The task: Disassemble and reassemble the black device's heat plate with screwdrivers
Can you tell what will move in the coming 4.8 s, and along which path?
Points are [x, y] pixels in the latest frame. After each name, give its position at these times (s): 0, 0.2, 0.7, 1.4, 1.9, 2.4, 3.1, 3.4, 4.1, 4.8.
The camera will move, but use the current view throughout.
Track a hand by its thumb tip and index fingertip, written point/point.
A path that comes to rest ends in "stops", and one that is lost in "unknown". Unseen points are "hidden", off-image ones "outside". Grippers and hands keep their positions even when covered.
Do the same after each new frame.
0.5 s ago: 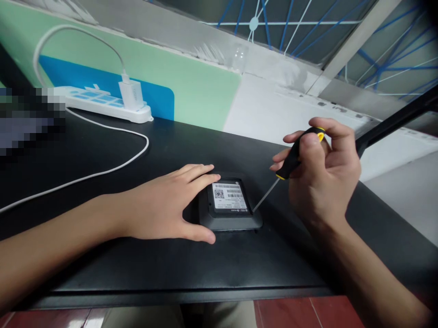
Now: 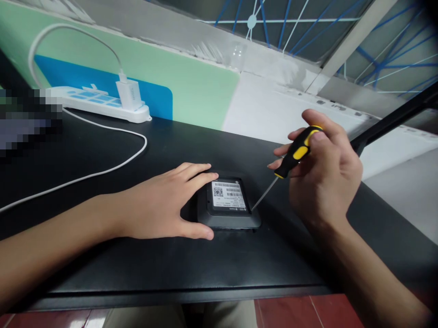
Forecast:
black and yellow screwdriver: [287, 163] [289, 165] [289, 165] [285, 163] [283, 162] [261, 166] [261, 166] [258, 166] stops
right hand: [309, 133]/[305, 116] [321, 133]/[313, 120] [324, 132]/[314, 122] [297, 135]/[306, 121] [295, 137]/[302, 115] [269, 153]/[291, 133] [287, 146]/[291, 127] [284, 147]/[287, 126] [278, 145]/[287, 128] [279, 148]/[284, 127]

